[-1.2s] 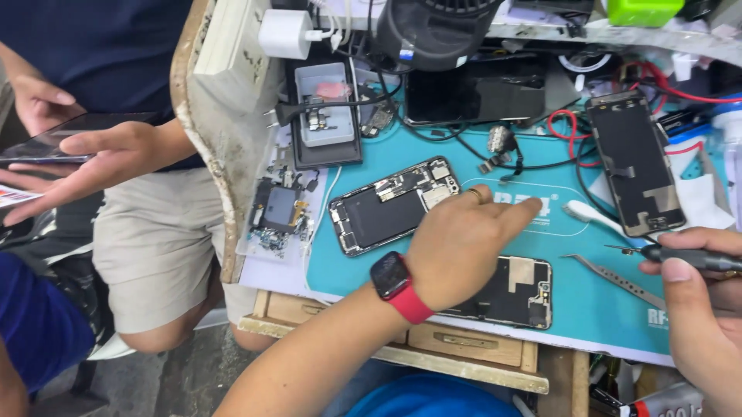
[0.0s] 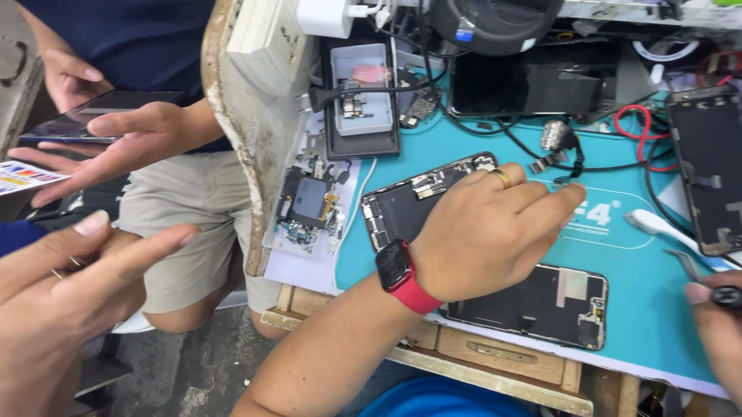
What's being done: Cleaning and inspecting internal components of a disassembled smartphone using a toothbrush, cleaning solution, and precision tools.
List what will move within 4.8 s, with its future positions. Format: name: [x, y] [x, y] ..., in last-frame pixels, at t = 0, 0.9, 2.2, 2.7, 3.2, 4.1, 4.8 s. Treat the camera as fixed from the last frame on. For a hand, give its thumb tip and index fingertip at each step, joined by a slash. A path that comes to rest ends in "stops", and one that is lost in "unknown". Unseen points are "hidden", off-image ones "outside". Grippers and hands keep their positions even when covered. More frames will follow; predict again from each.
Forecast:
black precision screwdriver: [727, 298] [712, 318] outside [640, 394] outside outside outside
left hand: [562, 210]/[576, 192] [560, 356]/[606, 282] [498, 230]/[501, 171] [491, 228]/[509, 176] [596, 246]/[624, 224] [579, 202]/[592, 183] [582, 203]/[596, 183]
right hand: [683, 293]/[689, 288] [692, 306]/[687, 293] [704, 291]/[704, 281] [673, 376]/[609, 309] outside [706, 284]/outside [680, 270]/outside

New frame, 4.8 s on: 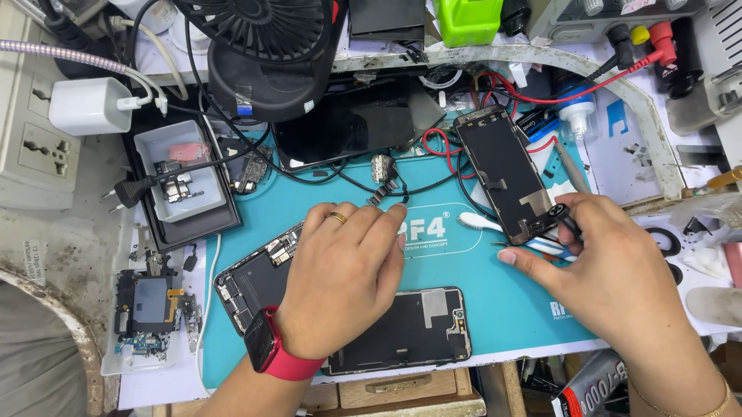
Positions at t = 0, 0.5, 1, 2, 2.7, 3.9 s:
black precision screwdriver: [565, 219] [569, 215] [582, 243] [582, 295] [621, 221] [629, 225]
phone display panel with flex cable: [504, 174] [504, 177] [504, 181] [458, 262] [383, 225] [515, 204]
white cleaning wipe: [561, 191] [564, 191] [578, 183] [545, 262] [552, 196] hidden
left hand: [397, 234]/[402, 212] [396, 236]/[401, 213] [394, 232]/[397, 206] [405, 280]/[419, 208] [301, 199]/[442, 264] [517, 257]/[457, 191]
right hand: [506, 256]/[562, 235] [520, 249]/[575, 247] [527, 246]/[580, 242] [520, 323]/[571, 288] [574, 208]/[598, 231] [611, 216]/[605, 199]

